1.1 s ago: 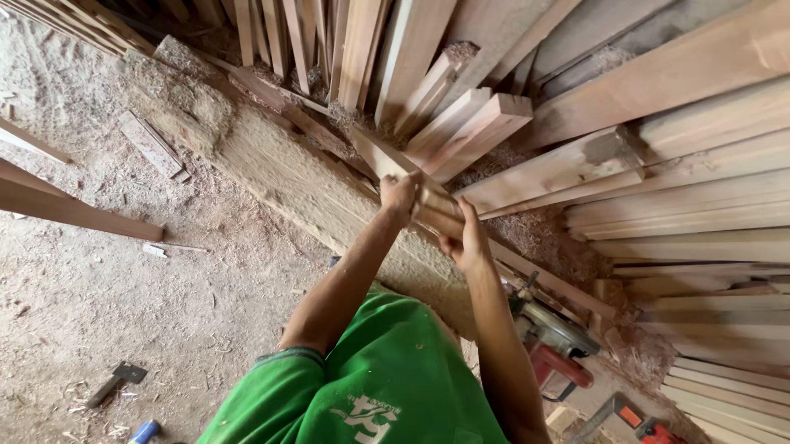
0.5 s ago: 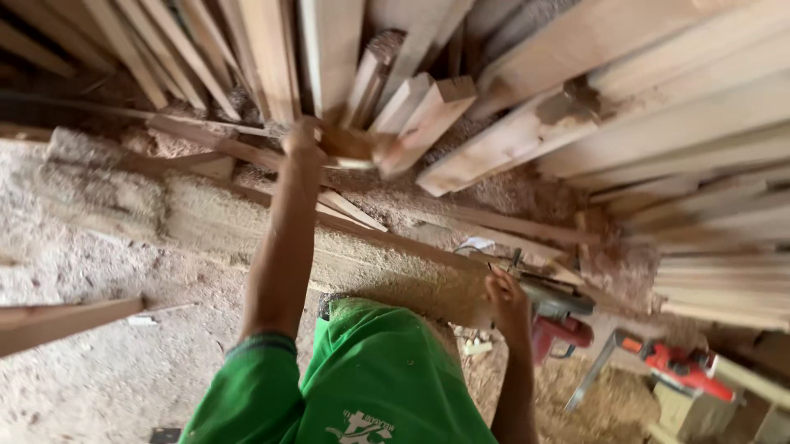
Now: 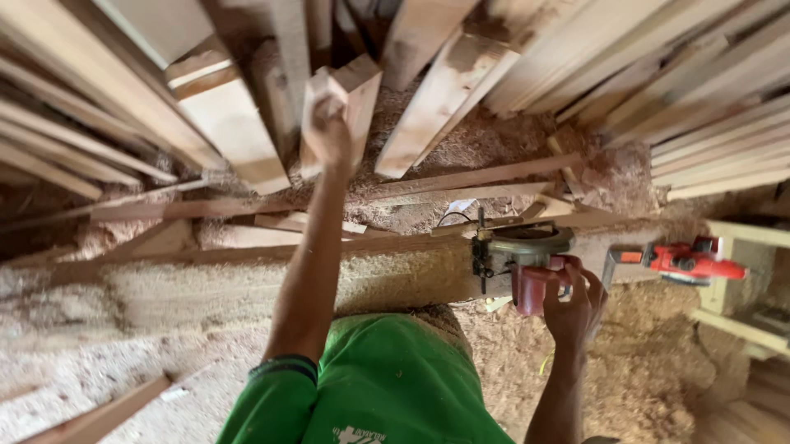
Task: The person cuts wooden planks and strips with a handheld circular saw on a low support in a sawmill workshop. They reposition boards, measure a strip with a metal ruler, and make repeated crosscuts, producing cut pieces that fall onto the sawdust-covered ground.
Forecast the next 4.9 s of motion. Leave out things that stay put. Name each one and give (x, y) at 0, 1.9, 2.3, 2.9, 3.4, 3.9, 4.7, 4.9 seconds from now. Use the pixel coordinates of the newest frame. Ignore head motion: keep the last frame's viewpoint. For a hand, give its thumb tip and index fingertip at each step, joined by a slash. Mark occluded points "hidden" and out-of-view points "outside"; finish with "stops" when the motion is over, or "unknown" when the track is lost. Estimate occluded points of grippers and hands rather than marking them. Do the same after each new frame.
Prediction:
long pale wooden plank: (442, 104) hidden (165, 298) (284, 303) (268, 310) (273, 303) (279, 317) (279, 317)
red and silver circular saw: (528, 263) (525, 263) (513, 264) (517, 249) (549, 260) (557, 270) (481, 321) (481, 320)
right hand: (556, 282)/(569, 270) (531, 273)/(536, 272) (528, 283)/(535, 267) (534, 261)/(530, 251) (543, 272)/(538, 257) (544, 274)/(541, 260) (513, 357)/(504, 344) (513, 353)/(508, 342)

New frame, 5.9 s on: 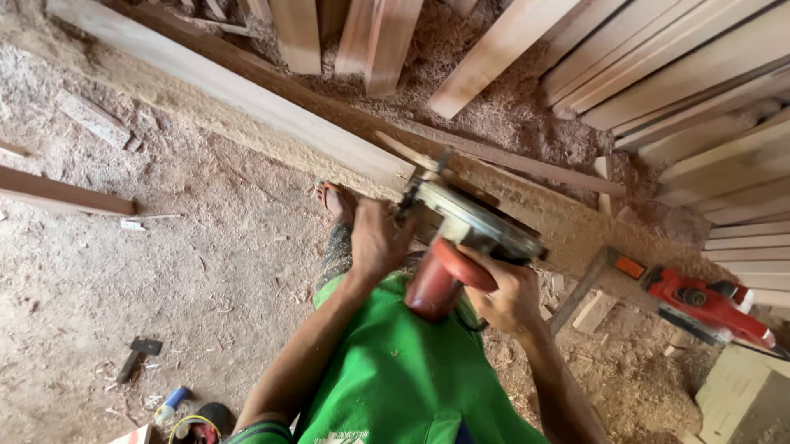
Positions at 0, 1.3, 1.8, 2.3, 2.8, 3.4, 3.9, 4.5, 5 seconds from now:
red and silver circular saw: (462, 238) (489, 242) (482, 238) (484, 241) (488, 244) (489, 244) (492, 244) (464, 238) (428, 236)
left hand: (406, 219)/(388, 204) (418, 214)/(416, 216) (427, 215)/(426, 223) (426, 218)/(423, 221) (428, 216)/(427, 220) (431, 216)/(428, 221) (438, 216)/(425, 222) (401, 225)/(377, 213) (373, 213)/(361, 186)
right hand: (465, 275)/(463, 247) (490, 282)/(494, 251) (489, 279)/(491, 248) (488, 279)/(491, 248) (488, 282)/(494, 251) (489, 282)/(495, 250) (490, 281)/(495, 248) (464, 280)/(467, 252) (430, 282)/(427, 263)

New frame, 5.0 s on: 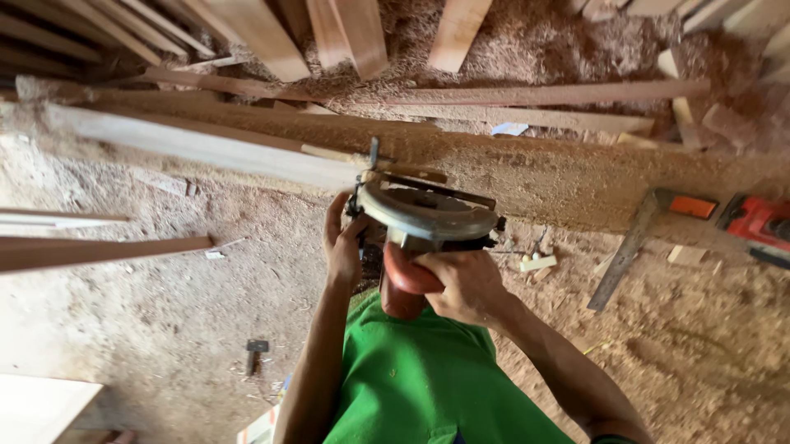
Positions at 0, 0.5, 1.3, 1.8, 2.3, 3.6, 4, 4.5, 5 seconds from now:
red and silver circular saw: (420, 231) (404, 242) (397, 234) (360, 222) (296, 205) (236, 189) (263, 184) (215, 191) (179, 183)
left hand: (363, 218)/(348, 192) (344, 229)/(336, 207) (341, 222)/(340, 204) (318, 210)/(315, 191) (267, 194)/(270, 177) (209, 168)/(206, 151) (221, 173)/(225, 156) (201, 179)/(202, 159) (168, 178)/(178, 161)
right hand: (422, 284)/(414, 266) (413, 309)/(400, 279) (401, 294)/(392, 272) (346, 266)/(337, 254) (259, 246)/(254, 234) (224, 216)/(223, 200) (279, 214)/(275, 192) (195, 225)/(197, 212) (138, 223)/(131, 203)

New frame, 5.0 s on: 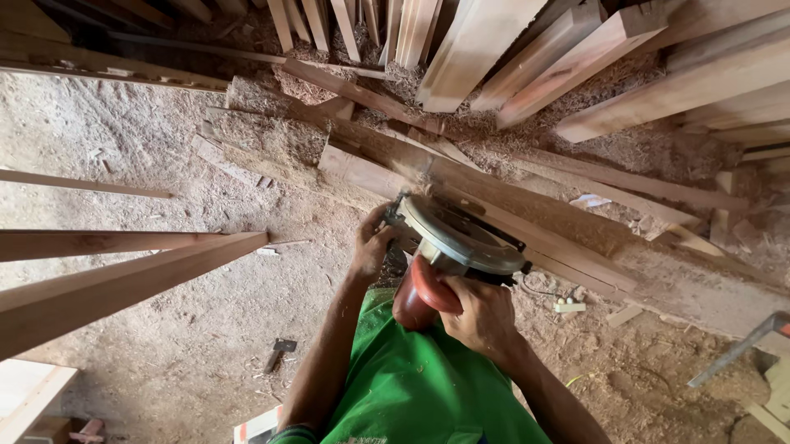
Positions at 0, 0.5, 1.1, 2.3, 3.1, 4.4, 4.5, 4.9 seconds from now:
red and silver circular saw: (447, 250) (431, 248) (426, 244) (632, 323) (659, 339) (607, 310) (604, 308) (589, 305)
left hand: (397, 227)/(395, 206) (380, 223)/(384, 199) (374, 218)/(376, 196) (355, 215)/(361, 211) (600, 311)/(578, 277) (550, 289)/(543, 264) (545, 288)/(538, 262) (528, 281)/(519, 256)
right hand: (442, 298)/(439, 279) (419, 301)/(415, 282) (407, 298)/(405, 280) (611, 355)/(625, 334) (677, 382)/(678, 364) (625, 352)/(630, 347) (619, 351)/(625, 345) (604, 347)/(604, 343)

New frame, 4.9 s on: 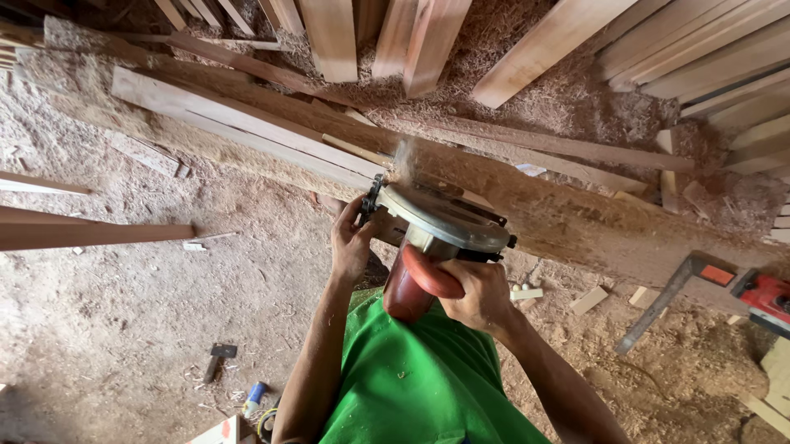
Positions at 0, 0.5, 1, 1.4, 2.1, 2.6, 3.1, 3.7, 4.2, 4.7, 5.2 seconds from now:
red and silver circular saw: (434, 237) (401, 227) (382, 218) (367, 214) (335, 203) (322, 197) (300, 192) (280, 183) (259, 177) (238, 166) (219, 161)
left hand: (378, 220)/(371, 195) (349, 214)/(345, 188) (329, 205)/(325, 185) (312, 200)/(309, 178) (286, 189)/(286, 165) (271, 182)/(271, 158) (249, 176)/(251, 154) (230, 173)/(231, 148) (210, 164)/(211, 140) (188, 154)/(188, 130) (170, 152)/(171, 128)
right hand: (437, 277)/(434, 271) (401, 273)/(398, 262) (382, 272)/(374, 255) (366, 268)/(357, 248) (326, 247)/(321, 234) (318, 244)/(311, 232) (290, 243)/(282, 224) (268, 231)/(262, 216) (248, 224)/(242, 208) (221, 209)/(216, 199) (209, 217)/(200, 194)

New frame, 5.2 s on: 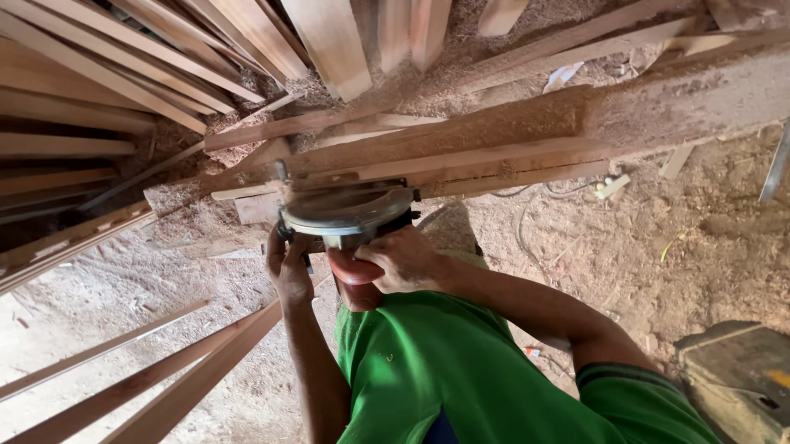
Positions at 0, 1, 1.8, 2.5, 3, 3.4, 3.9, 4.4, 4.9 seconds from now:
red and silver circular saw: (347, 223) (319, 219) (429, 187) (673, 138) (620, 147) (598, 153) (539, 163) (486, 176) (442, 184)
left hand: (302, 238)/(288, 218) (278, 235)/(265, 212) (268, 221)/(261, 206) (555, 165)/(516, 151) (554, 163)/(526, 148) (536, 168)/(518, 150) (479, 173)/(464, 157) (431, 181)/(415, 165) (387, 195)/(369, 179)
right hand: (375, 273)/(359, 259) (343, 269)/(331, 254) (434, 222)/(410, 199) (699, 171)/(691, 145) (659, 173)/(651, 160) (635, 177)/(633, 164) (571, 187)/(572, 176) (513, 203)/(513, 194) (467, 213)/(463, 214)

